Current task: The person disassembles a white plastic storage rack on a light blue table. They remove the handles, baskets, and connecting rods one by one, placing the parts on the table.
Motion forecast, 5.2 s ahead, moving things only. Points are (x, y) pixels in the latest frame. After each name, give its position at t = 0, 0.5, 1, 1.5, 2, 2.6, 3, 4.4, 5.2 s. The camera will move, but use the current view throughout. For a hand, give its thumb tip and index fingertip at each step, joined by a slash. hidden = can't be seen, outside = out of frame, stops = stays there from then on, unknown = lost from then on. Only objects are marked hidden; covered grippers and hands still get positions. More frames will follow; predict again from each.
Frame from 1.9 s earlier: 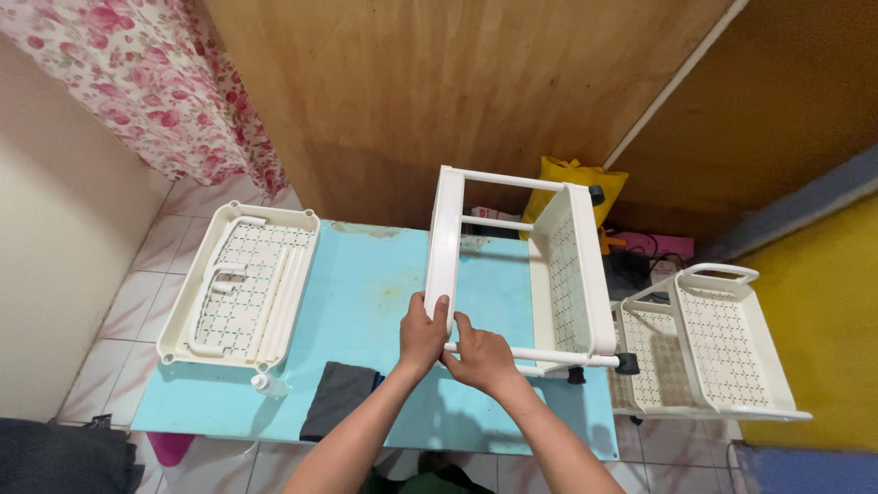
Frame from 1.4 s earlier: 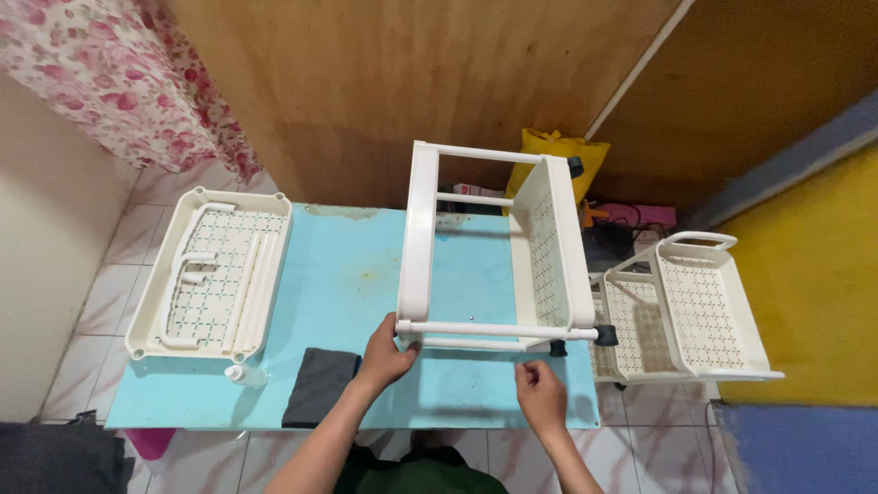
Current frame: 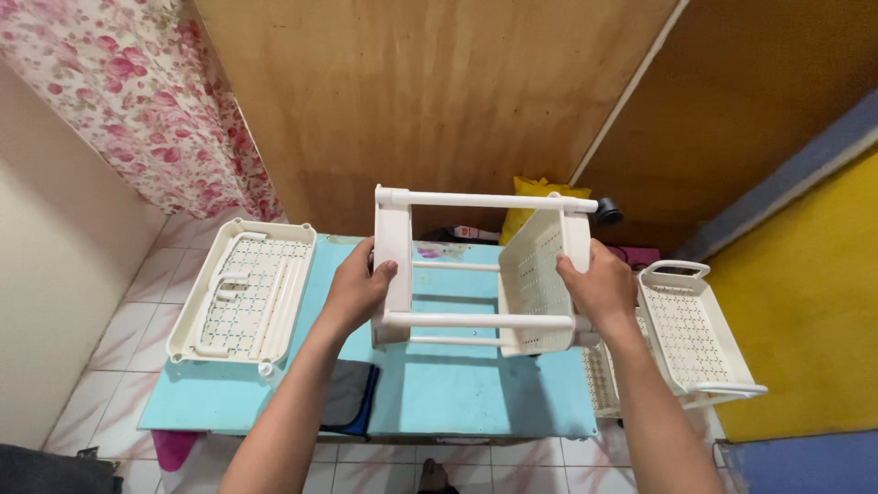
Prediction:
white wheeled rack frame with rods: (514, 274) (508, 279) (517, 271) (513, 269) (509, 269) (511, 272) (510, 273) (516, 274) (507, 298)
white perforated plastic basket: (392, 268) (390, 275) (394, 271) (401, 257) (398, 254) (394, 255) (398, 257) (393, 271) (401, 290)
left hand: (393, 262)/(388, 239) (391, 243)/(387, 229) (396, 253)/(377, 242) (403, 273)/(381, 248) (400, 273)/(383, 247) (387, 274)/(378, 249) (410, 283)/(379, 251) (391, 350)/(392, 342) (394, 296)/(394, 287)
right hand: (560, 259)/(575, 249) (543, 244)/(565, 227) (444, 302)/(456, 260) (412, 310)/(428, 296) (413, 318)/(428, 298) (410, 322)/(431, 301) (411, 326)/(419, 270) (524, 344)/(559, 333) (534, 287)/(552, 284)

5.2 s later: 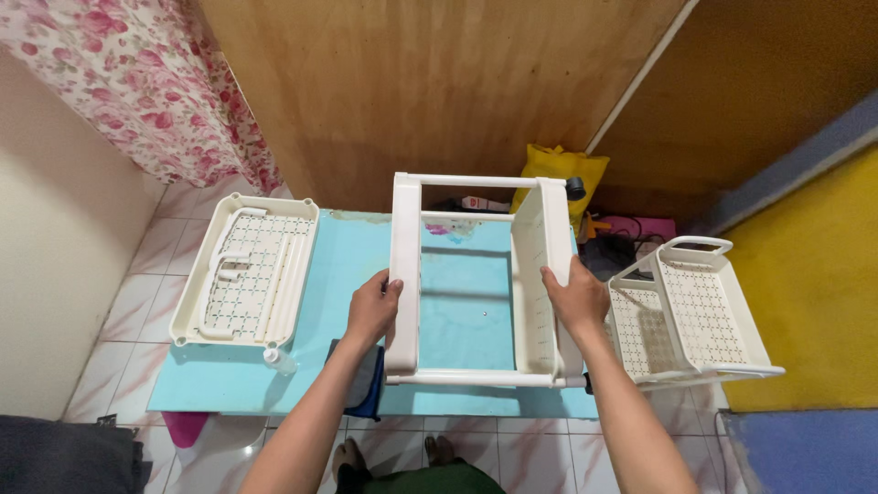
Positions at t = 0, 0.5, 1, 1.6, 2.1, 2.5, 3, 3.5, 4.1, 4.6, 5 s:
left hand: (398, 281)/(398, 271) (400, 267)/(399, 262) (403, 280)/(397, 274) (412, 320)/(407, 328) (412, 320)/(406, 330) (407, 317)/(404, 329) (396, 385)/(399, 354) (396, 378)/(394, 375) (391, 321)/(391, 303) (385, 260)/(394, 247) (390, 246)/(398, 237)
right hand: (544, 271)/(562, 267) (535, 265)/(555, 267) (500, 287)/(526, 261) (417, 371)/(431, 356) (420, 372)/(429, 338) (410, 375)/(422, 339) (473, 392)/(478, 397) (526, 379)/(557, 368) (564, 290)/(590, 277) (567, 241)/(592, 235) (558, 230)/(590, 228)

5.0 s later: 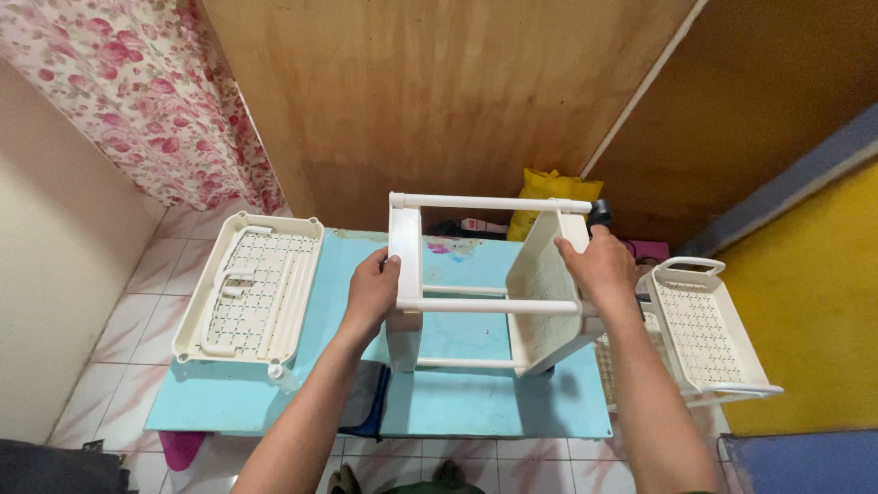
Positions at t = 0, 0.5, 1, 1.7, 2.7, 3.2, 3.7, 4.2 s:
white perforated plastic basket: (405, 281) (414, 274) (411, 273) (404, 272) (343, 228) (289, 230) (266, 258) (267, 282)
left hand: (396, 257)/(404, 249) (415, 290)/(401, 270) (406, 292)/(407, 263) (400, 290)/(395, 265) (304, 302)/(317, 270) (253, 315)/(270, 300) (225, 339)/(234, 332) (226, 354)/(231, 350)
right hand: (557, 243)/(588, 242) (430, 345)/(443, 327) (418, 345)/(441, 325) (414, 352)/(440, 322) (369, 323)/(370, 299) (370, 290)/(375, 287) (335, 311)/(342, 311) (323, 338)/(329, 338)

